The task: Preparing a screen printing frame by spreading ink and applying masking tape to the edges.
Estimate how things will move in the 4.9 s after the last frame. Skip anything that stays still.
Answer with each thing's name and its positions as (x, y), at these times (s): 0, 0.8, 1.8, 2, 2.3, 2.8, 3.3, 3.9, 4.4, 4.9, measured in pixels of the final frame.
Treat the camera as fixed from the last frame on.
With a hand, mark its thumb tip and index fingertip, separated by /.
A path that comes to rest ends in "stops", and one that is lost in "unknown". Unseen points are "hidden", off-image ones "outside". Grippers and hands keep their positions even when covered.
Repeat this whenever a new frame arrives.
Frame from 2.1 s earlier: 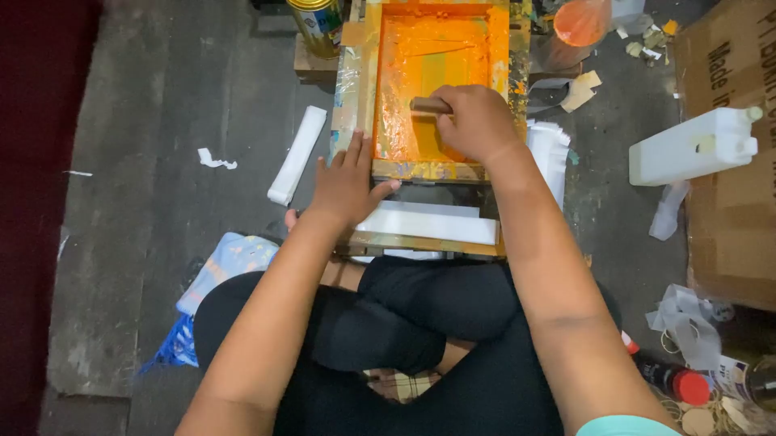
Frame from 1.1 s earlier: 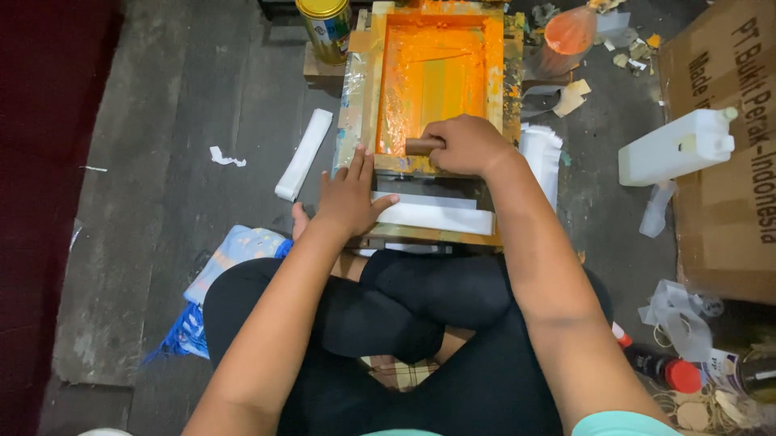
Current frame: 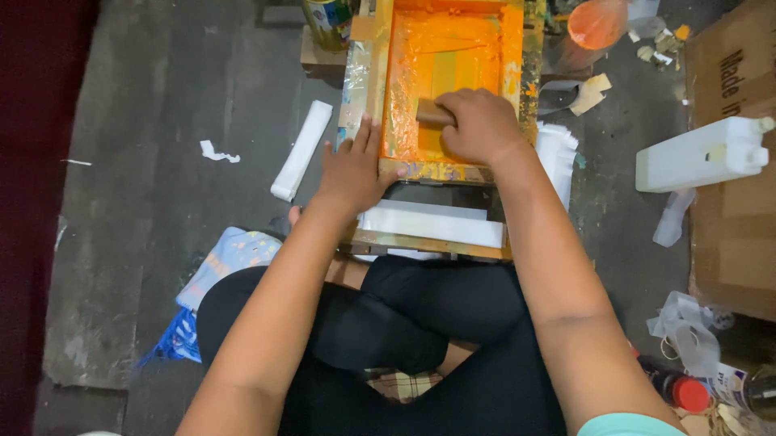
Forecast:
wooden squeegee: (443, 114) (452, 95) (488, 182) (508, 154) (497, 159) (490, 162) (518, 121) (540, 85) (535, 91) (504, 138)
wooden screen printing frame with orange ink: (446, 85) (446, 85) (446, 85) (446, 85) (446, 85) (446, 85) (450, 67) (452, 47) (454, 50) (448, 76)
translucent white strip: hidden hidden hidden hidden hidden hidden (441, 162) (441, 162) (438, 161) (408, 183)
left hand: (405, 172)/(376, 125) (410, 167)/(378, 124) (382, 188)/(369, 160) (386, 186)/(364, 155) (383, 177)/(359, 153) (382, 164)/(361, 146) (358, 152)/(351, 123) (452, 234)/(439, 196) (429, 204)/(430, 205) (361, 169)/(360, 150)
right hand: (449, 131)/(438, 103) (462, 110)/(444, 102) (505, 186)/(486, 159) (527, 164)/(507, 134) (504, 174)/(491, 146) (479, 189)/(483, 139) (483, 161)/(496, 134) (491, 124)/(531, 90) (489, 132)/(525, 98) (482, 172)/(490, 120)

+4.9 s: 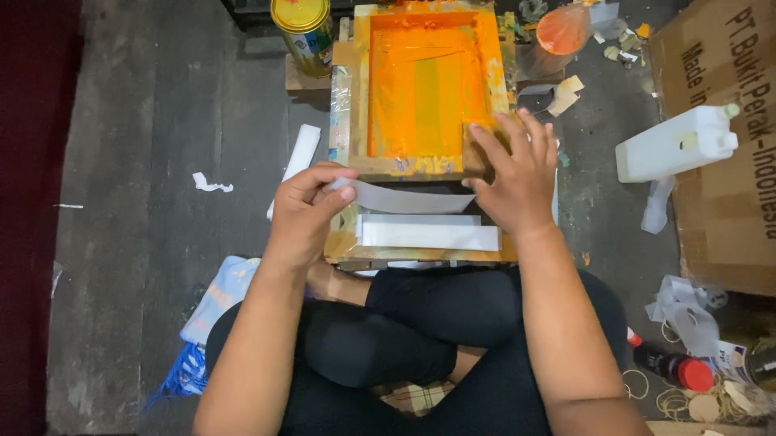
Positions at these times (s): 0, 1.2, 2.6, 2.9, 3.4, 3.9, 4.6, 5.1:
translucent white strip: (403, 200) (453, 180) (385, 162) (376, 161) (360, 164) (339, 184) (367, 165) (400, 150)
left hand: (354, 188)/(351, 170) (396, 190)/(396, 180) (312, 162)/(312, 158) (303, 160)/(303, 155) (352, 173)/(355, 142) (391, 188)/(384, 171) (357, 171)/(352, 163) (333, 157)/(328, 147)
right hand: (469, 180)/(472, 130) (399, 189)/(404, 194) (450, 154)/(444, 142) (457, 153)/(444, 140) (441, 161)/(433, 146) (415, 182)/(408, 166) (450, 157)/(447, 144) (480, 144)/(479, 130)

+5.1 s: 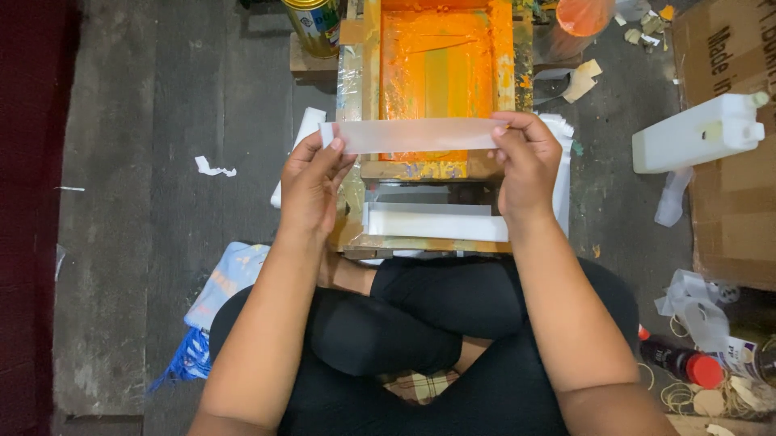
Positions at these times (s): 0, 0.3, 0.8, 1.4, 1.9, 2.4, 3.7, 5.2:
translucent white strip: (413, 134) (419, 133) (421, 129) (423, 133) (428, 131) (446, 144) (470, 178) (390, 146)
left hand: (340, 142)/(336, 131) (341, 145)/(333, 131) (335, 144)/(330, 135) (328, 153)/(329, 148) (349, 148)/(338, 133) (364, 156)/(352, 140) (408, 187)/(400, 168) (315, 153)/(295, 125)
right hand: (496, 129)/(495, 115) (502, 129)/(501, 114) (502, 128)/(503, 115) (528, 131)/(506, 124) (498, 129)/(523, 106) (464, 156)/(459, 128) (414, 178)/(408, 159) (462, 143)/(457, 127)

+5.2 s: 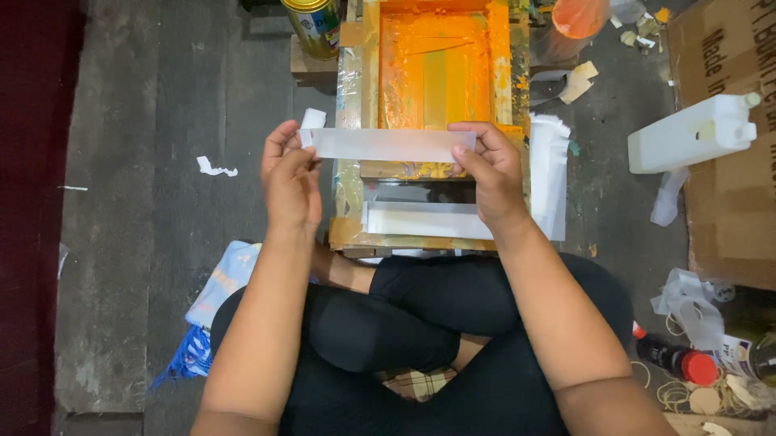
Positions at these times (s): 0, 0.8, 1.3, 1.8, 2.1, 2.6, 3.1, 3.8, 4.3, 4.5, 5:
translucent white strip: (388, 145) (354, 172) (374, 158) (407, 145) (422, 141) (426, 144) (433, 145) (442, 142) (446, 135) (452, 133) (466, 135)
left hand: (315, 153)/(296, 125) (402, 179)/(399, 153) (372, 159)/(367, 140) (352, 150)/(346, 133) (344, 146)/(340, 131) (352, 150)/(346, 133) (364, 160)/(357, 142) (382, 165)/(377, 150) (382, 166)/(376, 152) (390, 167)/(384, 155) (414, 193)/(408, 179)
right hand: (459, 142)/(454, 127) (409, 184)/(404, 159) (440, 161)/(436, 140) (479, 141)/(474, 124) (493, 138)/(490, 121) (496, 141)/(492, 124) (504, 135)/(500, 118) (502, 128)/(494, 114) (464, 139)/(459, 137) (480, 128)/(476, 136) (490, 123)/(485, 132)

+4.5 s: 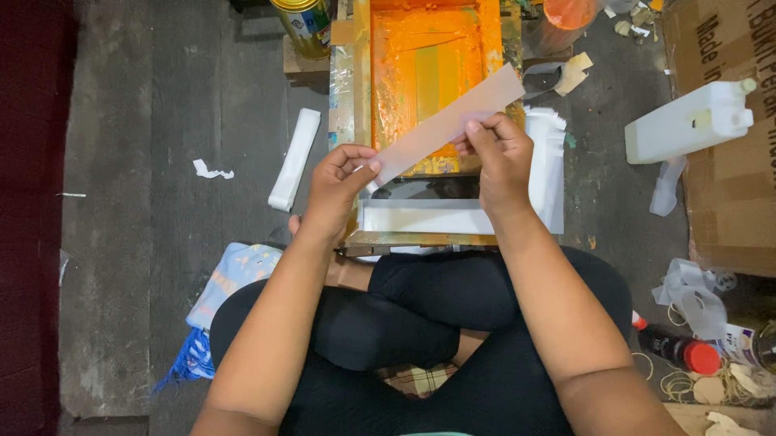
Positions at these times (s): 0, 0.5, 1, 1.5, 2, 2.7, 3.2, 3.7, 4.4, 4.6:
translucent white strip: (444, 128) (458, 130) (447, 134) (426, 134) (430, 138) (432, 155) (353, 148) (267, 123) (294, 155) (294, 155)
left hand: (383, 164)/(377, 152) (409, 190)/(402, 176) (419, 204)/(417, 189) (420, 205)/(415, 190) (418, 207)/(416, 194) (377, 204)/(387, 193) (282, 184)/(284, 173) (248, 173)/(248, 164) (285, 188)/(276, 184) (280, 195)/(271, 189)
right hand: (472, 123)/(468, 131) (481, 117)/(477, 126) (462, 128)/(455, 127) (439, 145)/(427, 136) (441, 143)/(438, 132) (456, 144)/(457, 129) (393, 131)/(402, 132) (276, 77)/(281, 86) (313, 117)/(305, 115) (318, 127)/(306, 115)

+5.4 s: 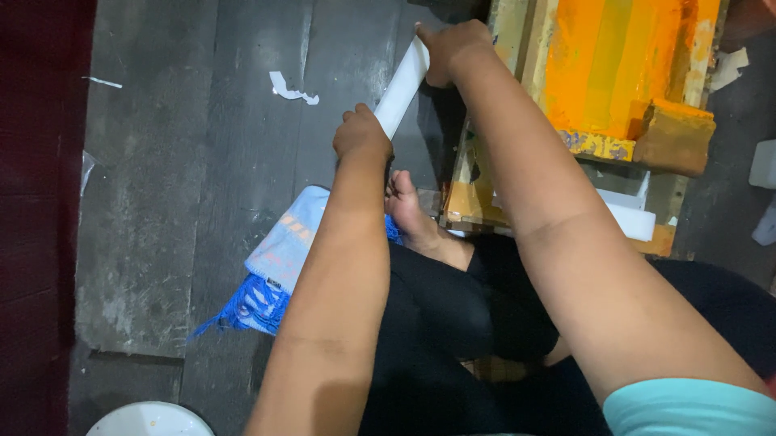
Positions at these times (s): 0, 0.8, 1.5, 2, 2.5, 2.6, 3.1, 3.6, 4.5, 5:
stack of white strips: (621, 218) (621, 218) (621, 218) (621, 218) (621, 218) (621, 218) (621, 218) (621, 218) (590, 209) (589, 213)
left hand: (387, 150)/(363, 118) (385, 145)/(367, 116) (391, 150)/(371, 120) (395, 150)/(369, 118) (398, 147)/(368, 114) (399, 144)/(367, 108) (431, 121)/(369, 27) (545, 209)/(561, 117) (544, 222)/(564, 174) (544, 221)/(555, 185)
right hand: (436, 73)/(416, 23) (435, 81)/(416, 32) (436, 78)/(413, 31) (434, 78)/(414, 33) (433, 61)/(410, 18) (416, 62)/(408, 10) (602, 177)/(607, 131) (657, 223)/(663, 165) (615, 235)/(607, 190) (618, 233)/(607, 199)

